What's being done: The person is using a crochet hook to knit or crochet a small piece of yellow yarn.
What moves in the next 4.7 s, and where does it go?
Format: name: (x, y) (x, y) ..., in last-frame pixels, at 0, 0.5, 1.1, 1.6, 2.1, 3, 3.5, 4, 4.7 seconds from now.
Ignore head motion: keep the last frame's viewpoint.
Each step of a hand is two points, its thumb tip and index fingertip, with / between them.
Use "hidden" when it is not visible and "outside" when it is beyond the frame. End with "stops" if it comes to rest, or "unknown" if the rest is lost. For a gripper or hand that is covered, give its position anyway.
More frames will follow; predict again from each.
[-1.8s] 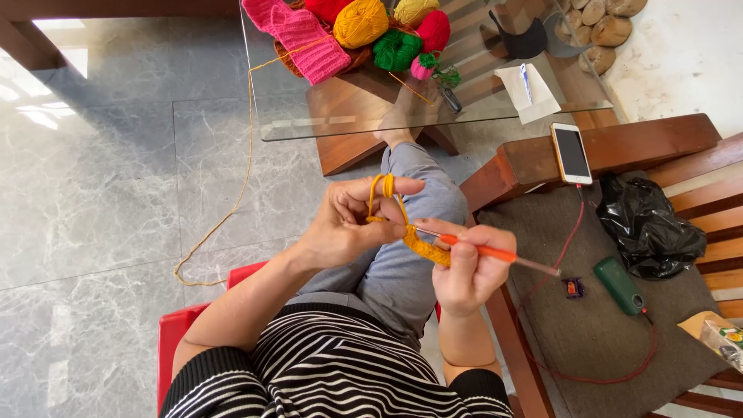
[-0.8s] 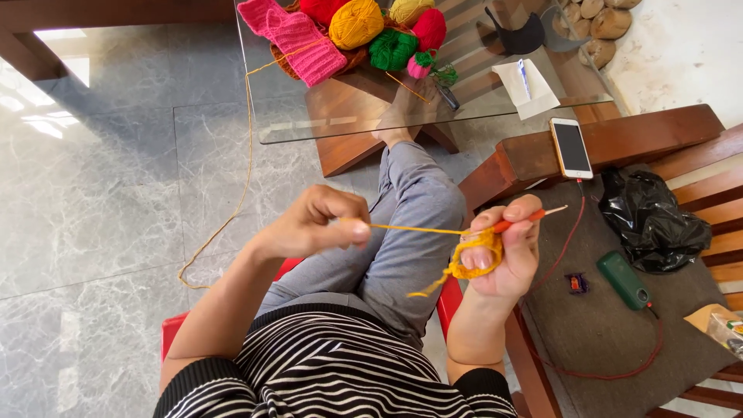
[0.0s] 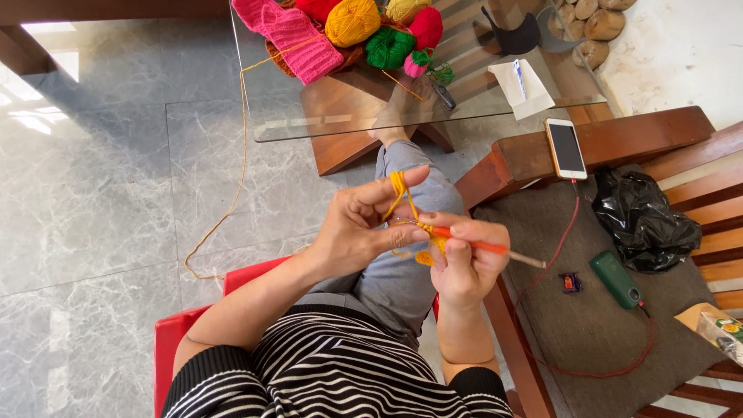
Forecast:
orange-handled crochet hook: (476, 243) (439, 265) (466, 254) (473, 257) (465, 278) (478, 285) (474, 289) (482, 274) (472, 220)
yellow crocheted strip with working yarn: (432, 245) (422, 227) (414, 239) (390, 279) (425, 249) (388, 276) (409, 251) (388, 270) (437, 226)
left hand: (423, 240)/(420, 173) (435, 228)/(425, 174) (406, 231)/(405, 171) (387, 259)/(407, 222) (423, 247)/(420, 188) (398, 253)/(412, 214) (411, 246)/(414, 215) (395, 247)/(403, 217) (432, 214)/(409, 151)
right hand: (459, 239)/(457, 231) (420, 239)/(425, 235) (451, 254)/(453, 244) (468, 264)/(462, 255) (443, 274)/(450, 264) (464, 287)/(462, 275) (459, 290)/(462, 276) (469, 279)/(467, 268) (462, 215)/(457, 210)

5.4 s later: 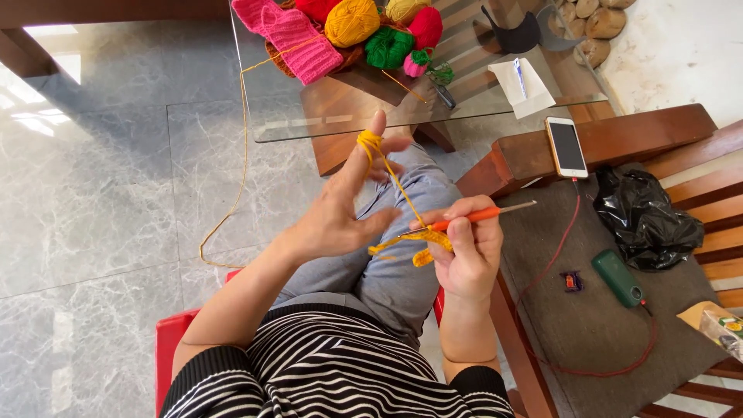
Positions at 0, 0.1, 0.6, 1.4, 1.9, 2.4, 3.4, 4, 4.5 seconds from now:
orange-handled crochet hook: (467, 218) (476, 225) (476, 243) (478, 223) (476, 231) (468, 243) (469, 212) (479, 230) (462, 253)
yellow crocheted strip with working yarn: (434, 243) (439, 245) (431, 241) (430, 235) (426, 238) (422, 233) (427, 233) (428, 232) (427, 223)
left hand: (399, 210)/(376, 114) (392, 188)/(373, 193) (436, 244)/(417, 140) (411, 239)/(414, 180) (401, 227)/(404, 179) (399, 218)/(399, 180) (403, 227)/(404, 174) (410, 221)/(404, 174) (414, 196)/(405, 171)
right hand: (457, 219)/(454, 215) (466, 225)/(464, 222) (457, 236)/(458, 227) (485, 224)/(476, 218) (454, 226)/(457, 225) (441, 232)/(444, 227) (468, 211)/(461, 208) (456, 220)/(455, 219) (450, 243)/(456, 234)

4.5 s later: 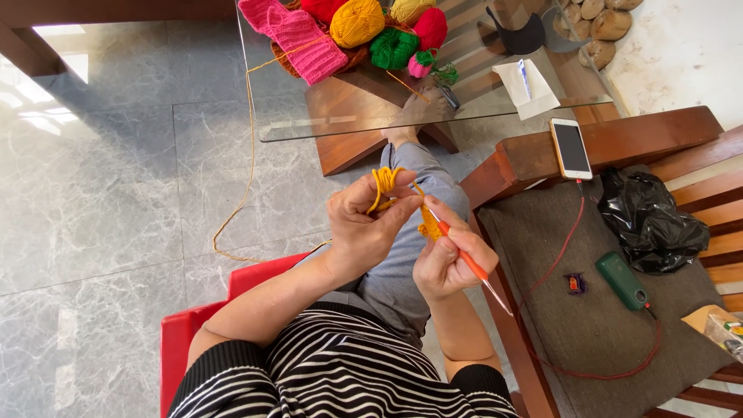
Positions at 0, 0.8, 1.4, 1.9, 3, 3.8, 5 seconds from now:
orange-handled crochet hook: (464, 254) (475, 232) (451, 241) (442, 237) (461, 216) (474, 221) (472, 243)
yellow crocheted strip with working yarn: (430, 224) (436, 210) (428, 211) (428, 195) (422, 227) (448, 253) (428, 259)
left hand: (417, 197)/(408, 172) (423, 187)/(414, 172) (413, 191)/(403, 167) (430, 197)/(411, 147) (423, 218)/(419, 186) (390, 222)/(371, 106) (428, 250)/(433, 161)
right hand: (453, 244)/(459, 236) (464, 221)/(468, 216) (430, 230)/(439, 223) (427, 222)/(436, 215) (457, 216)/(455, 209) (471, 224)/(465, 220) (460, 243)/(460, 235)

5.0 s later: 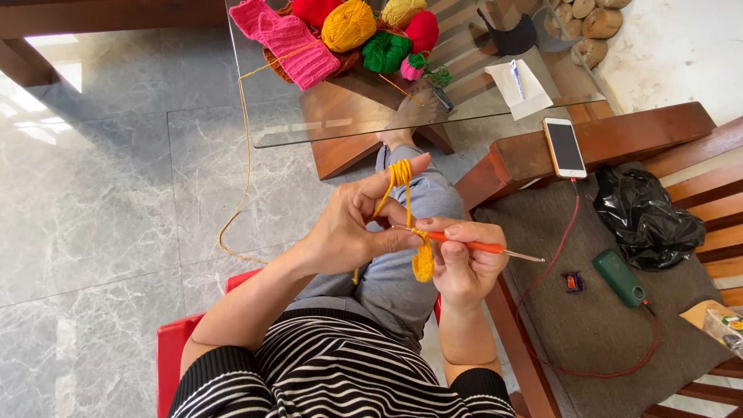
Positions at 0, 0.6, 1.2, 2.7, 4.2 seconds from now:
orange-handled crochet hook: (467, 243) (434, 264) (433, 266) (467, 233) (475, 257)
yellow crocheted strip with working yarn: (423, 260) (417, 230) (414, 229) (413, 252) (362, 278)
left hand: (423, 251)/(425, 162) (432, 238)/(386, 140) (425, 238)/(387, 145) (425, 245)/(421, 169) (391, 254)/(415, 211)
right hand: (455, 244)/(455, 235) (414, 244)/(422, 252) (414, 243)/(423, 251) (458, 236)/(453, 230) (465, 265)/(460, 253)

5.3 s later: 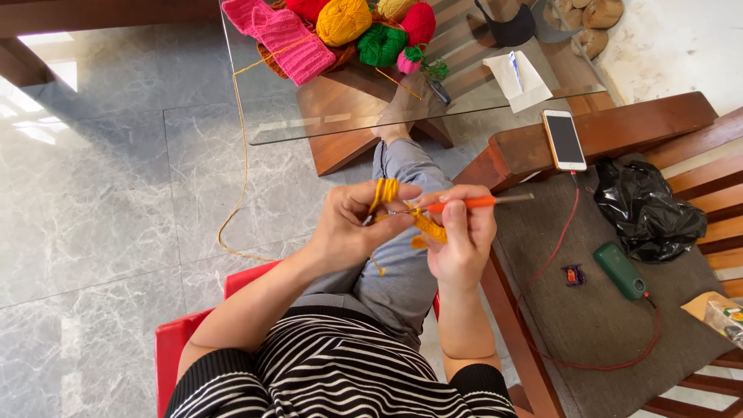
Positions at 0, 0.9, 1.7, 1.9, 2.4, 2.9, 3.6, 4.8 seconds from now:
orange-handled crochet hook: (462, 203) (378, 168) (385, 165) (395, 165) (408, 166) (414, 178) (407, 184) (420, 210)
yellow crocheted strip with working yarn: (430, 229) (409, 198) (411, 194) (421, 191) (429, 193) (428, 202) (427, 213) (438, 230)
left hand: (416, 221)/(416, 194) (361, 189)/(350, 209) (373, 186)/(359, 208) (384, 181)/(372, 203) (397, 182)/(387, 201) (405, 193)/(393, 214) (399, 198)/(391, 219) (401, 217)/(395, 225)
right hand: (456, 199)/(450, 200) (427, 204)/(422, 203) (446, 199)/(451, 197) (464, 195)/(460, 195) (464, 200)/(462, 203) (474, 191)/(482, 181) (467, 218)/(468, 210) (471, 240)/(469, 247)

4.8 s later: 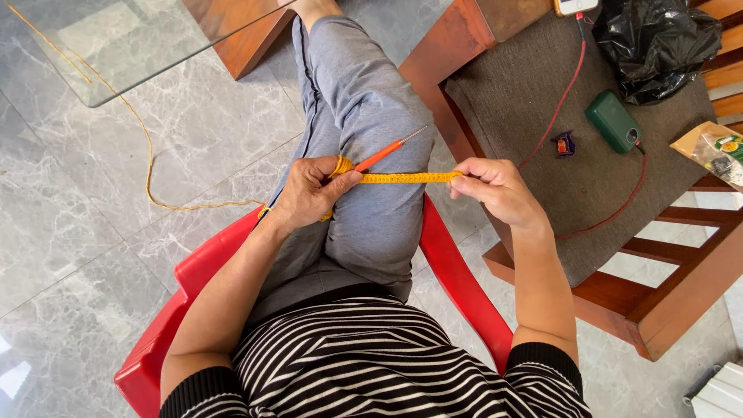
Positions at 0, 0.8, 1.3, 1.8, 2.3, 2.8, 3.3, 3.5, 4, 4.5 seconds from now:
orange-handled crochet hook: (378, 156) (373, 154) (375, 157) (381, 155) (404, 187) (443, 188) (478, 219) (470, 254) (412, 279) (432, 246)
yellow crocheted strip with working yarn: (406, 178) (401, 178) (402, 179) (400, 175) (393, 220) (399, 228) (409, 245) (400, 255) (364, 222) (371, 244)
left hand: (355, 172)/(350, 184) (354, 173)/(343, 190) (358, 176)/(344, 195) (363, 178)/(351, 198) (370, 206)/(364, 220) (356, 244)/(354, 234) (363, 231)/(358, 205) (369, 241)/(346, 190) (374, 216)/(346, 167) (382, 228)/(354, 174)
right hand: (449, 181)/(449, 190) (446, 182)/(442, 193) (449, 182)/(445, 192) (458, 184)/(447, 177) (388, 192)/(368, 175) (415, 196)/(409, 183) (456, 220)/(444, 208) (431, 250)/(420, 233) (369, 239)/(385, 251) (392, 230)/(407, 225)

